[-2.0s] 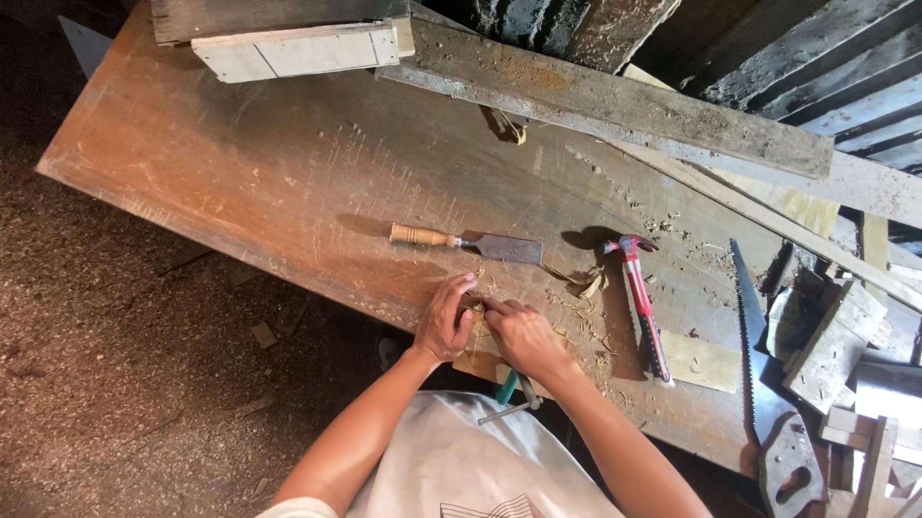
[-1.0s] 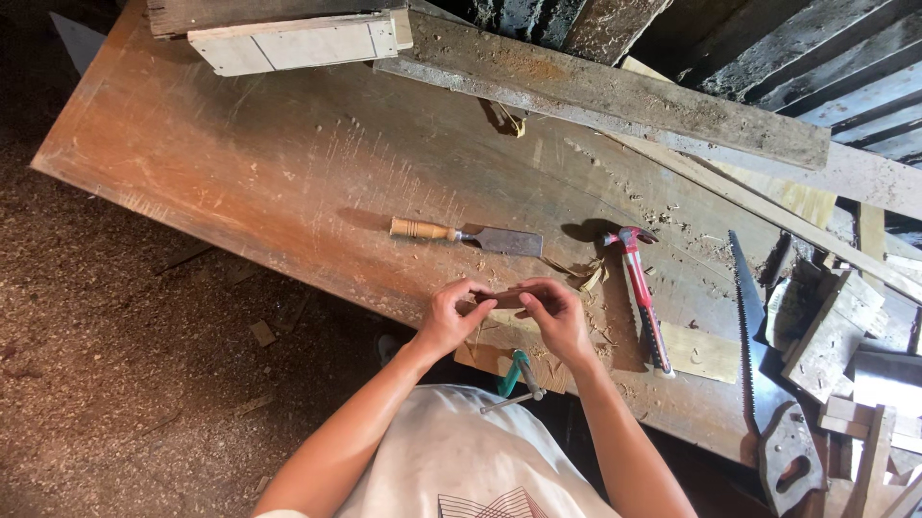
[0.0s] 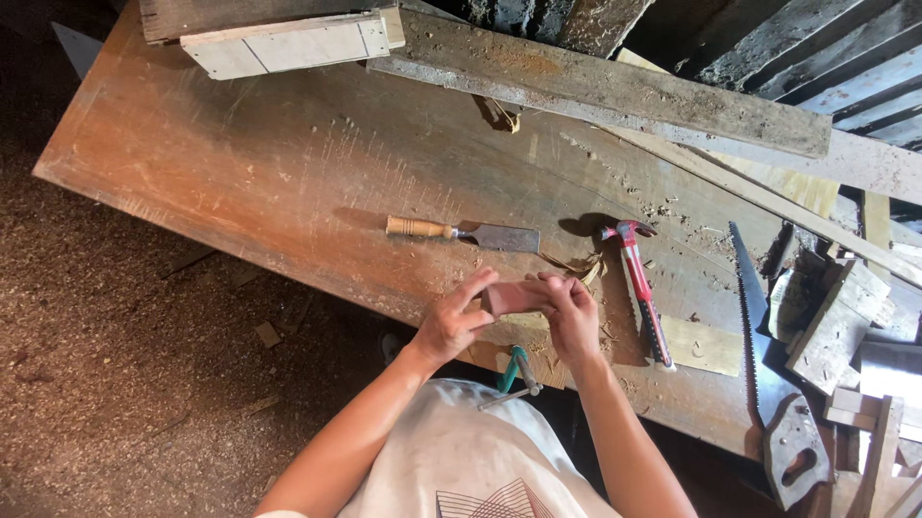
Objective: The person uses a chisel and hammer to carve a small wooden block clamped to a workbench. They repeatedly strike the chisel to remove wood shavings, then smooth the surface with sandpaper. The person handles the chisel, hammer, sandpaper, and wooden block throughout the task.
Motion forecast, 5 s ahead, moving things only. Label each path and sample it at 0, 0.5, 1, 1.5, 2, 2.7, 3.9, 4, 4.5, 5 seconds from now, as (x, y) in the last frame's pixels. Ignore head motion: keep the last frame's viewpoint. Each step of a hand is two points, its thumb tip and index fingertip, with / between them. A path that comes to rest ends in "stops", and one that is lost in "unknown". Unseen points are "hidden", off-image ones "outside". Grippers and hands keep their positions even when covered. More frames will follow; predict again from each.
reddish-brown sandpaper: (516, 296) (507, 291) (508, 290) (498, 307) (499, 309) (495, 311) (491, 316) (487, 311) (483, 324) (504, 308)
left hand: (487, 317)/(488, 318) (493, 310)/(484, 275) (495, 292)/(501, 260) (468, 297)/(470, 283) (469, 297)/(469, 295) (468, 295)/(471, 291) (463, 297)/(467, 285) stops
right hand: (546, 287)/(552, 284) (532, 305)/(548, 287) (511, 305)/(513, 278) (495, 294)/(505, 293) (492, 300)/(510, 286) (495, 292)/(498, 273) (485, 300)/(490, 283) (485, 298)/(490, 283) (481, 303)/(485, 290) (505, 292)/(514, 280)

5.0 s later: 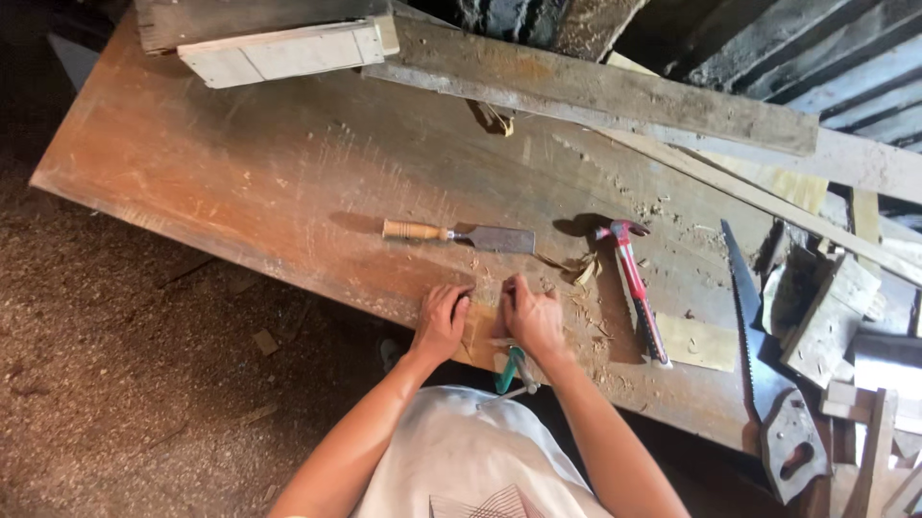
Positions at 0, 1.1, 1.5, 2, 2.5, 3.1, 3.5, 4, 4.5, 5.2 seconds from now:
reddish-brown sandpaper: (506, 317) (527, 318) (606, 311) (570, 324) (564, 322) (602, 279) stops
left hand: (464, 303)/(468, 293) (465, 302)/(470, 290) (472, 300)/(475, 291) (471, 299)/(475, 291) (471, 298)/(475, 289) (470, 298)/(474, 290) (470, 299)/(475, 292) (470, 294)/(473, 287) (517, 330)/(535, 323) (593, 350)/(585, 340)
right hand: (507, 301)/(515, 289) (521, 302)/(525, 293) (610, 292)/(620, 284) (572, 317)/(571, 303) (571, 316)/(567, 298) (572, 323)/(596, 297) (566, 321)/(570, 312) (571, 350)/(571, 341) (556, 376)/(561, 352) (620, 385)/(617, 366)

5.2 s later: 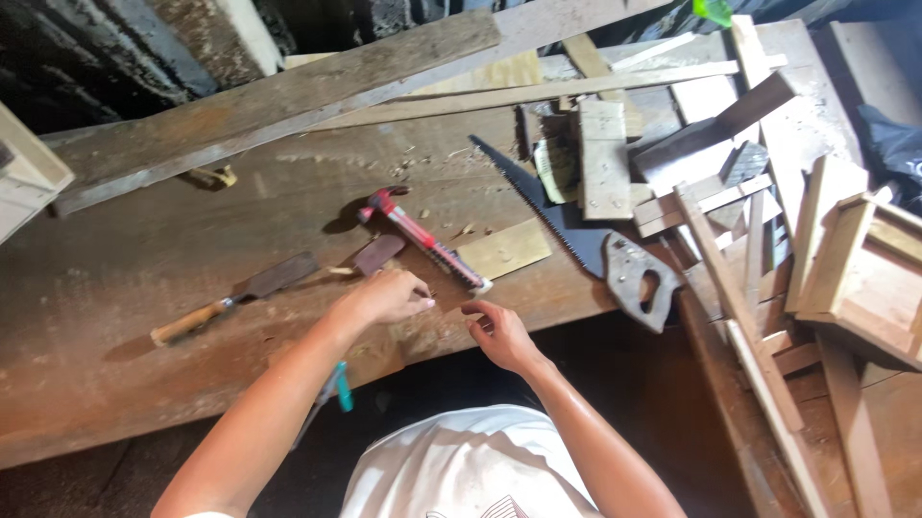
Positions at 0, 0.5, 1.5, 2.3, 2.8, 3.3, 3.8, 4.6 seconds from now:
black sandpaper with yellow backing: (558, 167) (558, 167) (548, 226) (411, 263) (349, 310) (344, 325) (325, 327) (320, 332)
left hand: (429, 306)/(426, 300) (544, 274)/(538, 263) (534, 224)/(522, 218) (353, 272)/(344, 258) (315, 330)/(310, 320) (312, 329)/(312, 317) (310, 332)/(308, 320) (309, 335)/(308, 323)
right hand: (470, 322)/(465, 307) (565, 238)/(565, 222) (587, 223)/(573, 225) (430, 268)/(417, 254) (380, 331)/(358, 312) (376, 332)/(347, 315) (354, 336)/(336, 319) (339, 345)/(335, 324)

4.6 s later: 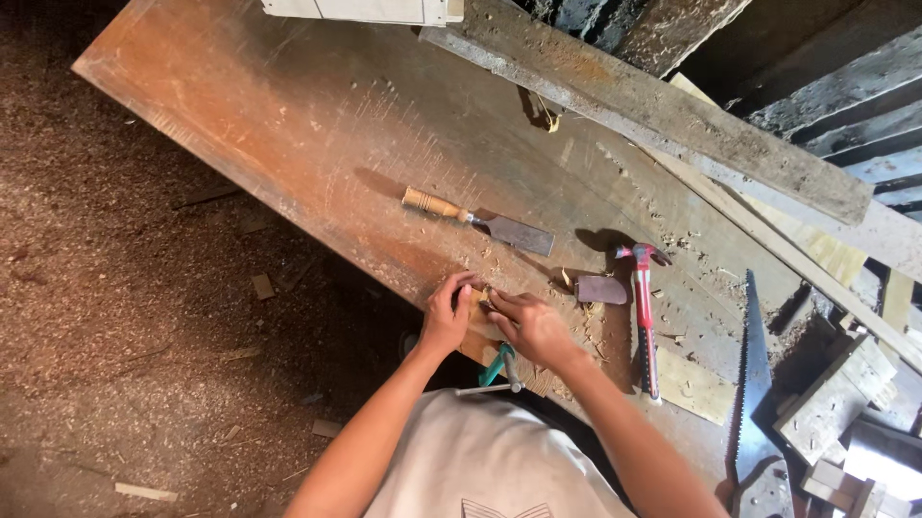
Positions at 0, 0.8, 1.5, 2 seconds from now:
black sandpaper with yellow backing: (490, 299) (502, 295) (517, 303) (524, 328)
left hand: (466, 288)/(469, 277) (467, 289)/(471, 279) (505, 290)/(494, 280) (495, 290)/(478, 265)
right hand: (488, 320)/(491, 298) (507, 291)/(506, 288) (545, 275)/(528, 274) (516, 278)/(521, 280)

